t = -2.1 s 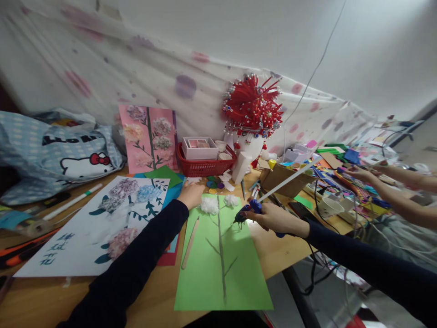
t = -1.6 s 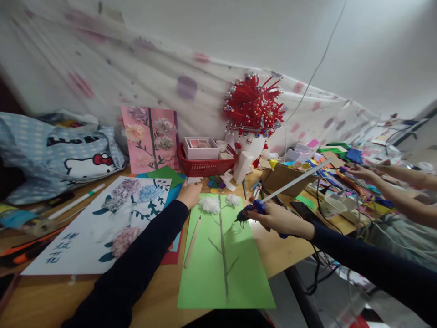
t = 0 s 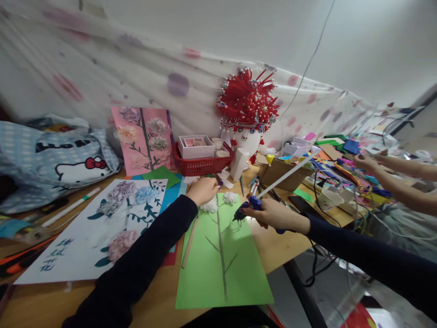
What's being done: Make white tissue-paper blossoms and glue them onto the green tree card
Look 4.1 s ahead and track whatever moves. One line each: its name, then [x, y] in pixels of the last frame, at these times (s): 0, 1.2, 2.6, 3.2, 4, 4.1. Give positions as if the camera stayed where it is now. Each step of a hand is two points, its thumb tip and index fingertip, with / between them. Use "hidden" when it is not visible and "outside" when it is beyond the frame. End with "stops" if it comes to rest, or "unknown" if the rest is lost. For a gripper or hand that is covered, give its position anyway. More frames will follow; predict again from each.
left hand: [219, 186]/[217, 188] [196, 197]/[202, 193] stops

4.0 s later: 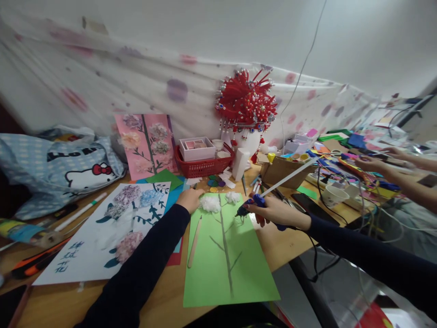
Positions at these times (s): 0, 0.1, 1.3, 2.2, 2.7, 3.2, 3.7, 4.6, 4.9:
right hand: [245, 207]/[259, 223] [246, 207]/[260, 224] [248, 208]/[261, 220] [248, 205]/[258, 215] [249, 206]/[258, 215] [251, 207]/[261, 218] [252, 210]/[264, 222] [249, 212]/[262, 229] [251, 213]/[265, 230]

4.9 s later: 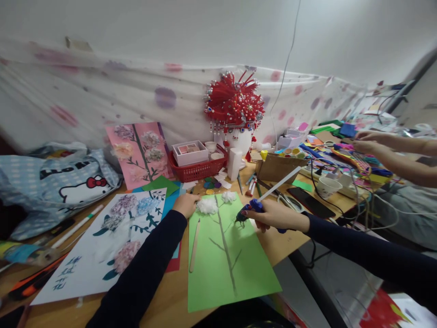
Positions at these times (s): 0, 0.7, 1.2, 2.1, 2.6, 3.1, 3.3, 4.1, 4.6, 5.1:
blue hot glue gun with glue stick: [253, 207] [257, 204] [256, 201] [249, 199] [252, 197] [254, 201] [255, 198] [252, 198] stops
right hand: [244, 212]/[260, 228] [248, 209]/[263, 225] [246, 207]/[262, 222] [242, 204]/[257, 219] [243, 203]/[258, 218] [245, 205]/[261, 220] [245, 205]/[261, 219] [245, 203]/[259, 217] stops

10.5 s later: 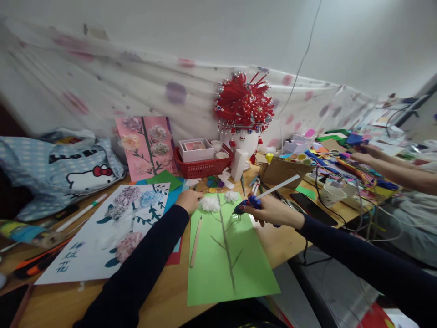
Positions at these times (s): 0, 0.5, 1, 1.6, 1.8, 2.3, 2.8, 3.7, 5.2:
blue hot glue gun with glue stick: [251, 203] [252, 205] [255, 206] [259, 208] [257, 209] [254, 207] [255, 209] [260, 213] [269, 211]
right hand: [242, 208]/[256, 220] [243, 209]/[255, 217] [247, 212]/[258, 221] [249, 213]/[260, 224] [249, 214]/[261, 225] [245, 211]/[257, 225] [246, 214]/[259, 228] [251, 217]/[262, 230] [259, 212]/[270, 226]

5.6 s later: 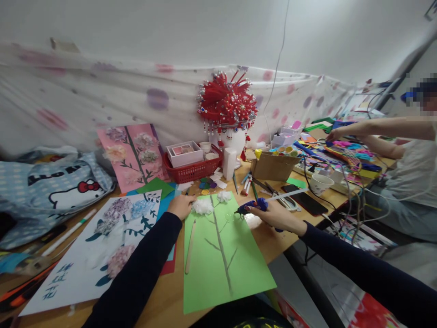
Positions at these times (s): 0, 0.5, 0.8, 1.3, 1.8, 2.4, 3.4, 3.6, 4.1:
blue hot glue gun with glue stick: [257, 206] [255, 205] [254, 204] [252, 203] [251, 202] [250, 201] [247, 203] stops
right hand: [247, 208]/[249, 212] [246, 207]/[247, 211] [245, 207]/[251, 214] [242, 207]/[247, 214] [241, 205]/[251, 218] [241, 205]/[249, 211] [238, 207]/[241, 212] [237, 208]/[243, 215] [236, 210]/[241, 214]

